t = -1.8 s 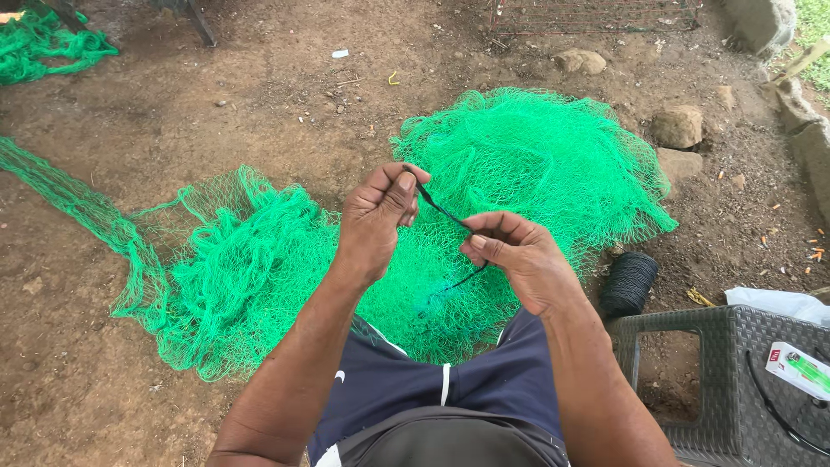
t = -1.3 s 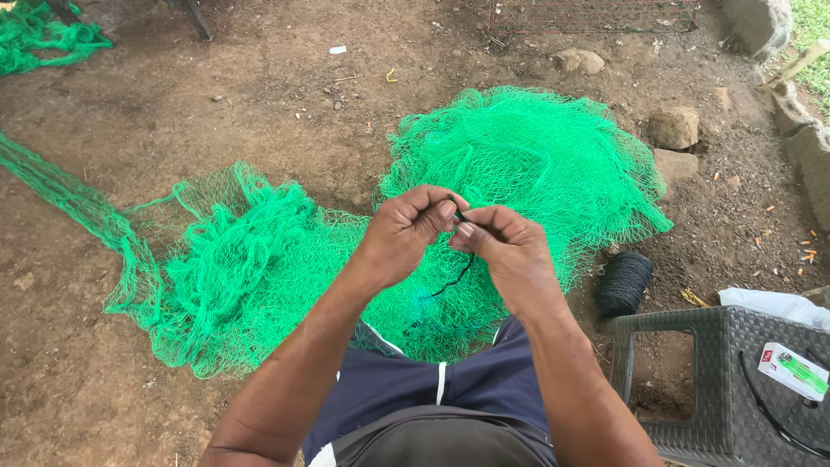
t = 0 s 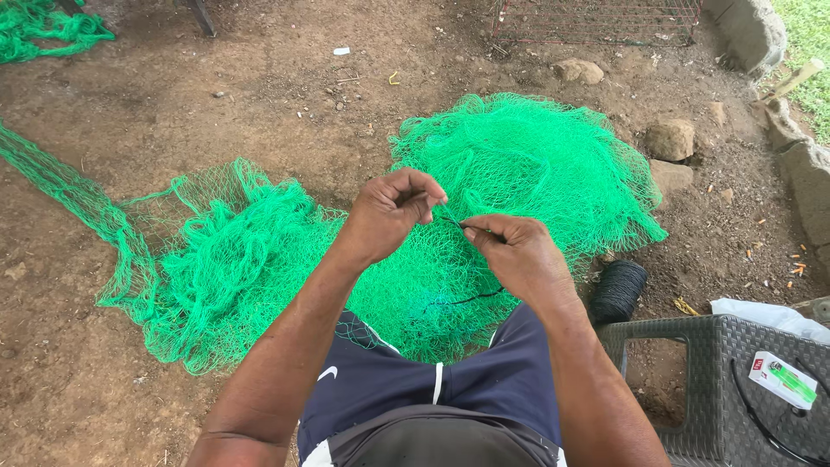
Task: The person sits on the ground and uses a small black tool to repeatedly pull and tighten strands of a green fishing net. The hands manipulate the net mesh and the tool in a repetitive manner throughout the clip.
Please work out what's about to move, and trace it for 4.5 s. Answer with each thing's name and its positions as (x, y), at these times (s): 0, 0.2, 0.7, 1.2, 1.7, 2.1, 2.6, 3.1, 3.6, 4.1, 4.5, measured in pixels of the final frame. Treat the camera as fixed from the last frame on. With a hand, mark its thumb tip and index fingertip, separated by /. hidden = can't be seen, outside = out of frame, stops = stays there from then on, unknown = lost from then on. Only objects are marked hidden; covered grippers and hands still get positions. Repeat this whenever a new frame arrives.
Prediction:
black cord with stiff needle-like tip: (459, 224) (454, 221) (448, 215) (453, 221) (498, 201) (513, 193) (465, 228) (471, 213) (457, 215) (461, 210) (512, 196)
left hand: (433, 199)/(439, 196) (444, 218)/(456, 210) (421, 180)/(434, 181) (443, 213)/(451, 208) (433, 224)/(439, 220) (439, 206)/(444, 208) (458, 212)/(458, 207) (460, 214)/(470, 203) (440, 186)/(447, 182) (454, 194)/(464, 188) (434, 216)/(437, 212)
right hand: (469, 234)/(466, 226) (459, 227)/(454, 230) (474, 237)/(467, 233) (455, 226)/(453, 226) (498, 208)/(490, 212) (514, 202)/(508, 205) (478, 235)/(471, 230) (479, 219)/(474, 218) (484, 244)/(475, 227) (464, 223)/(455, 212) (509, 206)/(497, 209)

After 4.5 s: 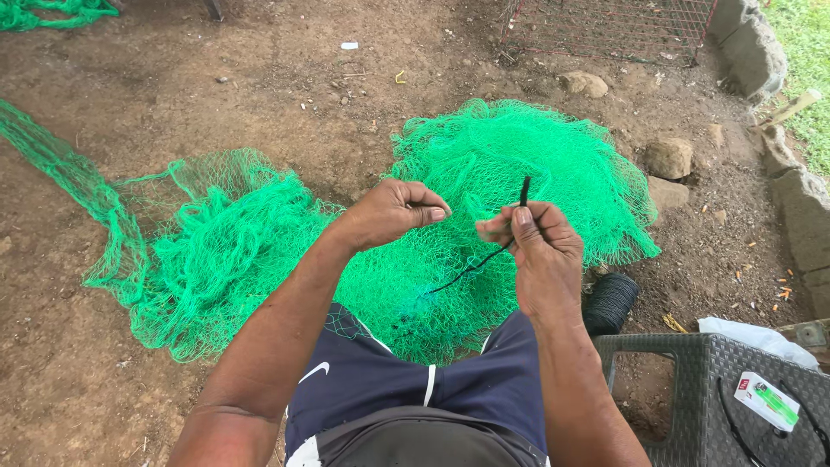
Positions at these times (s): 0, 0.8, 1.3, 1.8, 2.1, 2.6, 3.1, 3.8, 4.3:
black cord with stiff needle-like tip: (524, 201) (557, 189) (491, 211) (485, 207) (463, 198) (475, 209) (512, 200) (503, 201) (470, 220)
left hand: (443, 216)/(446, 213) (467, 185)/(472, 184) (474, 193)/(479, 189) (477, 214)/(492, 202) (439, 159)/(450, 159) (472, 192)/(479, 190) (450, 215)/(457, 221) (446, 205)/(453, 210) (448, 202)/(454, 199)
right hand: (521, 211)/(508, 213) (559, 204)/(555, 192) (505, 220)/(500, 217) (499, 213)/(493, 208) (490, 241)/(487, 227) (478, 222)/(471, 212) (517, 216)/(504, 215) (516, 214)/(502, 219) (484, 226)/(484, 230)

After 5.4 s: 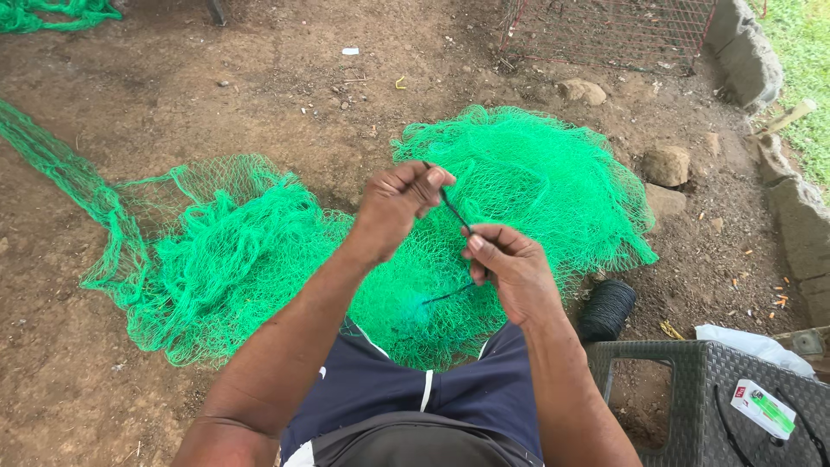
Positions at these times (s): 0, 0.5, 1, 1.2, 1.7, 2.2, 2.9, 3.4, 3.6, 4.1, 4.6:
black cord with stiff needle-like tip: (455, 211) (464, 216) (512, 201) (522, 198) (514, 204) (484, 209) (471, 217) (522, 205) (528, 204) (493, 215) (471, 224)
left hand: (440, 176)/(450, 183) (463, 206)/(470, 208) (442, 224)/(446, 231) (440, 214)/(447, 218) (465, 188)/(470, 196) (476, 210)/(485, 200) (466, 197)/(476, 197) (450, 221)/(457, 219) (451, 217)/(458, 215) (465, 211)/(461, 208) (470, 212)/(474, 210)
right hand: (476, 240)/(469, 233) (470, 229)/(465, 221) (517, 217)/(511, 215) (527, 215)/(518, 213) (527, 218)/(524, 216) (500, 222)/(496, 220) (482, 241)/(475, 219) (529, 224)/(516, 222) (537, 219)/(523, 218) (509, 224)/(505, 221) (486, 233)/(483, 235)

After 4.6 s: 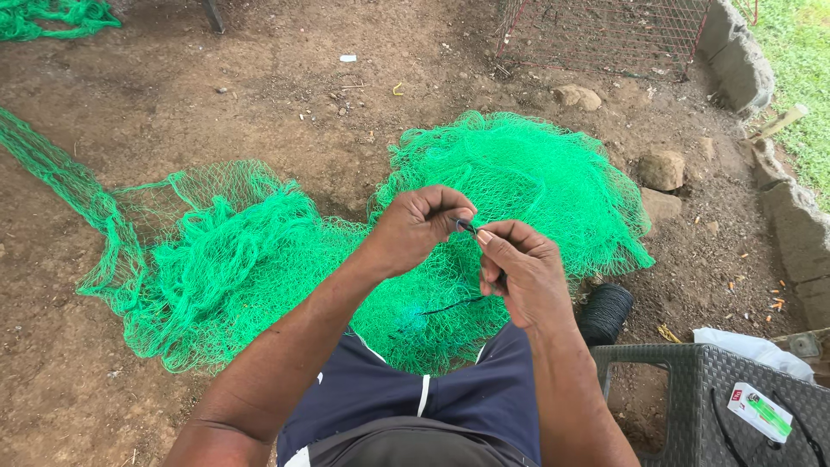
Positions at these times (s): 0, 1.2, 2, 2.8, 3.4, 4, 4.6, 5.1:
black cord with stiff needle-like tip: (469, 227) (471, 218) (593, 212) (534, 236) (502, 247) (480, 261) (478, 267) (475, 258)
left hand: (469, 214)/(473, 213) (467, 204)/(476, 204) (478, 217)/(483, 215) (464, 252)/(464, 245) (440, 252)/(448, 250) (457, 254)/(465, 254) (450, 244)/(467, 252) (465, 249)/(478, 242)
right hand: (485, 236)/(482, 237) (474, 231)/(469, 223) (599, 231)/(585, 228) (541, 247)/(531, 246) (510, 258)/(503, 255) (490, 270)/(488, 262) stops

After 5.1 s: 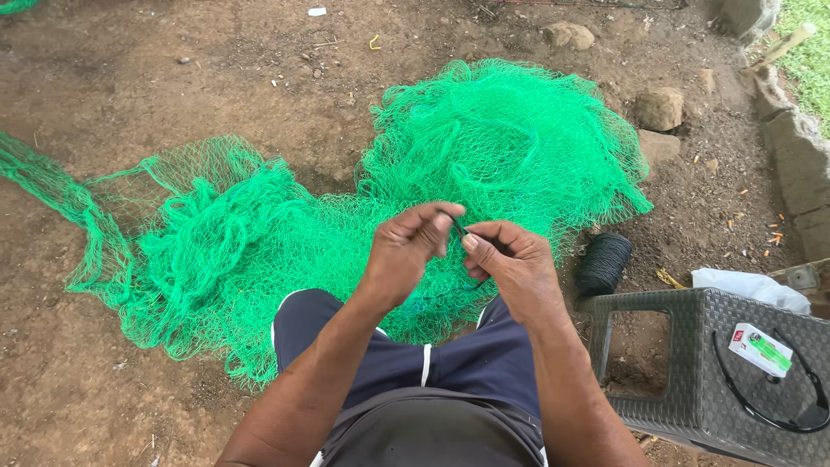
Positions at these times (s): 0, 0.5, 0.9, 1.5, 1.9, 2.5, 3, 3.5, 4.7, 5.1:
black cord with stiff needle-like tip: (459, 228) (459, 228) (493, 213) (500, 212) (509, 204) (515, 202) (494, 209) (459, 232) (464, 218) (506, 199)
left hand: (447, 220)/(461, 211) (445, 209)/(459, 201) (451, 227)/(461, 210) (443, 217)/(443, 215) (447, 217)/(448, 222) (445, 226)/(446, 229) (425, 213)/(433, 215) (432, 204)/(437, 209) (449, 209)/(464, 205) (438, 226)/(445, 226)
right hand: (471, 241)/(467, 234) (475, 238)/(465, 220) (500, 227)/(492, 224) (515, 224)/(501, 226) (519, 214)/(511, 211) (523, 215)/(514, 211) (499, 219)/(497, 213) (472, 241)/(468, 235) (473, 227)/(467, 217) (515, 215)/(503, 217)

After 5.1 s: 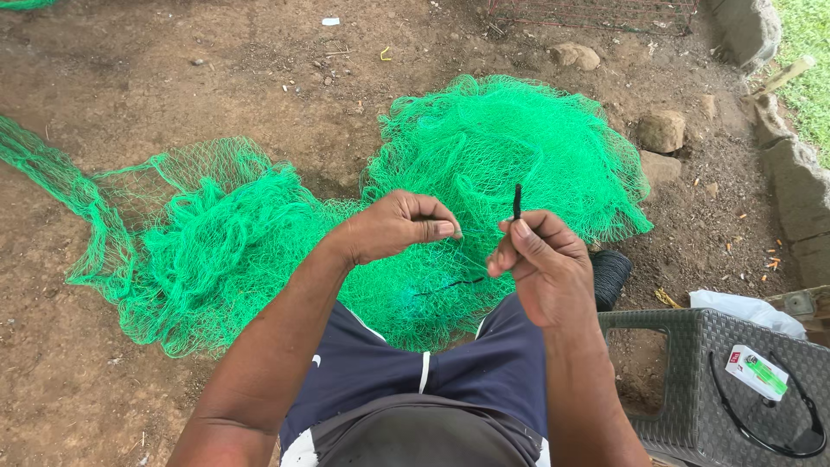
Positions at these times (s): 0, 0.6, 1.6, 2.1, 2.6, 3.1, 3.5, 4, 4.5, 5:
black cord with stiff needle-like tip: (517, 208) (489, 224) (463, 220) (479, 209) (549, 198) (542, 200) (560, 191) (546, 197) (488, 224) (481, 225)
left hand: (449, 232)/(455, 232) (462, 221)/(463, 219) (441, 180)/(456, 184) (459, 199)/(470, 194) (453, 227)/(459, 231) (446, 192)/(453, 190) (445, 188)/(449, 188) (457, 215)/(462, 210) (460, 202)/(456, 204) (464, 200)/(462, 202)
right hand: (526, 223)/(514, 225) (495, 232)/(492, 232) (479, 255)/(475, 234) (480, 230)/(474, 222) (552, 219)/(544, 223) (546, 216)/(536, 218) (556, 207)/(545, 206) (545, 211)/(534, 207) (496, 233)/(492, 227) (492, 237)/(487, 228)

